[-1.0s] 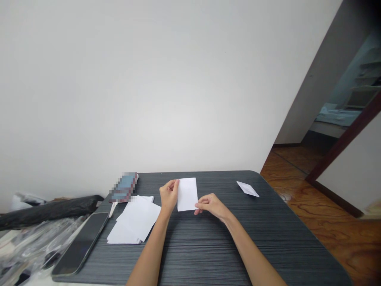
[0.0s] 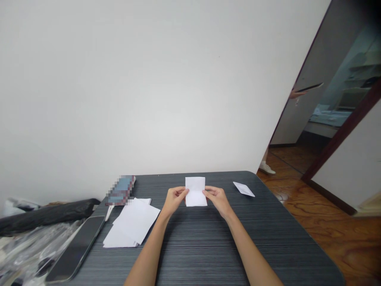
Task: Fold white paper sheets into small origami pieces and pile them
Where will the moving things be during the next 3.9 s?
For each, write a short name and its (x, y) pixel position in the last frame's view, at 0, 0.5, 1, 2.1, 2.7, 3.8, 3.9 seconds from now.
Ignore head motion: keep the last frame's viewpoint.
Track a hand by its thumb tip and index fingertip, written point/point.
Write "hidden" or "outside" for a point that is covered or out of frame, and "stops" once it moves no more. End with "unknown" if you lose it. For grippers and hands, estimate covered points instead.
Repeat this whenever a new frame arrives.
white origami paper sheet: (196, 192) (198, 196) (196, 187) (197, 204) (195, 203) (192, 202) (192, 201)
left hand: (189, 191)/(191, 192) (189, 194)/(191, 192) (190, 194)/(190, 191) (196, 194)/(200, 194) (192, 193)/(195, 193) stops
right hand: (203, 191)/(200, 188) (208, 191)/(204, 188) (206, 193)/(205, 190) (201, 195)/(198, 199) (201, 194)/(199, 188) (200, 197)/(198, 198) (200, 198)/(198, 199)

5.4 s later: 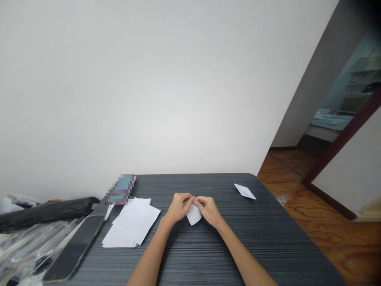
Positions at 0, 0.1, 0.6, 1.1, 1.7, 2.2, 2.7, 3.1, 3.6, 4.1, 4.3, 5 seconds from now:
white origami paper sheet: (194, 214) (193, 208) (204, 199) (205, 205) (203, 195) (204, 198) (204, 198) (203, 198) (203, 200) (202, 196) (203, 196) (200, 203)
left hand: (195, 198)/(195, 204) (191, 193)/(192, 200) (195, 197)/(198, 193) (198, 202)/(200, 204) (196, 197)/(199, 195) (197, 198)/(200, 194) (197, 197)/(199, 194) (196, 195)/(199, 197) (198, 198)/(200, 201) (196, 195)/(198, 197) (196, 200)/(200, 193) (195, 196)/(194, 211)
right hand: (194, 201)/(191, 205) (194, 200)/(192, 204) (207, 189)/(206, 193) (205, 191)/(204, 194) (205, 193)/(204, 194) (206, 193)/(210, 196) (206, 193)/(212, 196) (206, 194)/(211, 197) (205, 195)/(209, 195) (204, 195)/(209, 179) (205, 196)/(206, 183) (202, 201)/(202, 207)

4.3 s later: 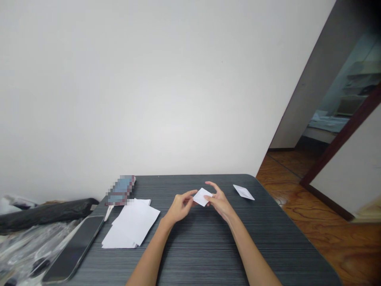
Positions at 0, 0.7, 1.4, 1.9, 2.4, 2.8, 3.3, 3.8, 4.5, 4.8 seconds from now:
white origami paper sheet: (202, 197) (199, 203) (202, 207) (201, 204) (201, 205) (198, 201) (194, 205) (198, 209) (198, 202) (197, 200)
left hand: (195, 201)/(199, 194) (194, 196)/(193, 211) (195, 199)/(197, 204) (195, 199)/(196, 205) (194, 199)/(193, 209) (193, 195)/(196, 193) (193, 195)/(192, 197) (200, 219)/(202, 207) (198, 208)/(198, 205) (199, 209)/(201, 203)
right hand: (204, 196)/(205, 184) (200, 201)/(200, 208) (204, 203)/(201, 205) (203, 200)/(199, 197) (201, 197)/(200, 202) (200, 195)/(197, 193) (196, 201)/(198, 200) (200, 203)/(198, 203) (201, 208)/(197, 203) (201, 206)/(194, 205)

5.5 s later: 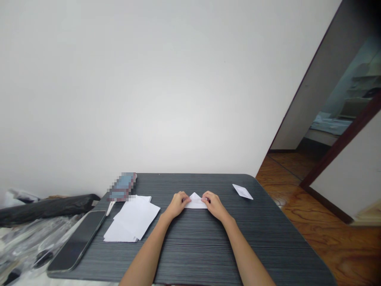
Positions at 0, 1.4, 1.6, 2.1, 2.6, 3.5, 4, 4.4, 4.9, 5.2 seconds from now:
white origami paper sheet: (195, 201) (195, 203) (194, 202) (194, 201) (193, 199) (193, 198) (193, 197) (193, 199) (193, 191) (192, 182)
left hand: (191, 199)/(191, 202) (192, 201)/(192, 203) (189, 199)/(189, 199) (191, 201)/(190, 197) (190, 199)/(190, 199) (185, 198)/(190, 197) (190, 208)/(196, 204) (185, 203)/(187, 205) (187, 197)/(191, 194) (184, 187)/(182, 182)
right hand: (203, 198)/(203, 202) (199, 200)/(199, 203) (200, 200)/(199, 200) (203, 199)/(199, 198) (202, 198)/(201, 200) (200, 199)/(197, 195) (201, 209)/(193, 201) (208, 205)/(204, 204) (195, 188)/(197, 183) (198, 183)/(199, 181)

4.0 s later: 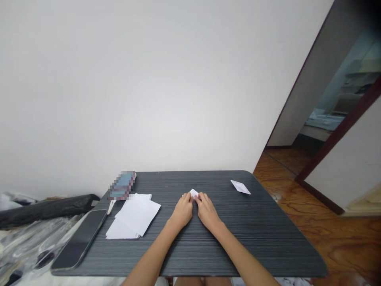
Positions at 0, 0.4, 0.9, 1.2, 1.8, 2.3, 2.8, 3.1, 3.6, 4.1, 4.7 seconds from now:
white origami paper sheet: (193, 194) (193, 196) (193, 188) (192, 179) (187, 183) (189, 186) (190, 186) (191, 189) (193, 188) (192, 182) (191, 190)
left hand: (190, 204)/(196, 200) (185, 199)/(187, 202) (187, 194)/(191, 191) (184, 184)/(182, 179) (181, 183)/(185, 184) (184, 186)/(185, 184) (183, 186)/(184, 185) (185, 187)/(186, 187) (185, 186)/(187, 185) (184, 185)/(186, 187) (183, 193)/(186, 197)
right hand: (201, 204)/(193, 198) (208, 201)/(204, 200) (195, 185)/(197, 180) (198, 180)/(198, 178) (195, 184)/(193, 182) (196, 186)/(193, 186) (201, 182)/(197, 176) (201, 184)/(199, 182) (202, 186)/(200, 185) (200, 182)/(200, 183) (202, 189)/(199, 192)

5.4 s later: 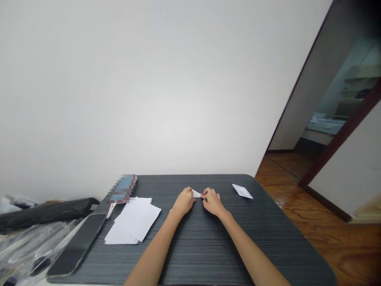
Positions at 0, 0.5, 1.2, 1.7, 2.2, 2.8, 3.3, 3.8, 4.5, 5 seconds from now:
left hand: (194, 198)/(195, 196) (193, 191)/(194, 194) (191, 187)/(193, 186) (193, 187)/(192, 186) (196, 189)/(195, 189) (197, 190)/(197, 191) (197, 188)/(200, 191) (197, 189)/(200, 193) (203, 197)/(200, 191) (195, 194)/(198, 187)
right hand: (205, 199)/(200, 199) (196, 189)/(198, 189) (199, 187)/(197, 185) (200, 189)/(197, 190) (201, 189)/(197, 187) (201, 189)/(200, 190) (201, 188)/(201, 191) (203, 187)/(203, 190) (202, 186)/(200, 189) (202, 189)/(200, 187)

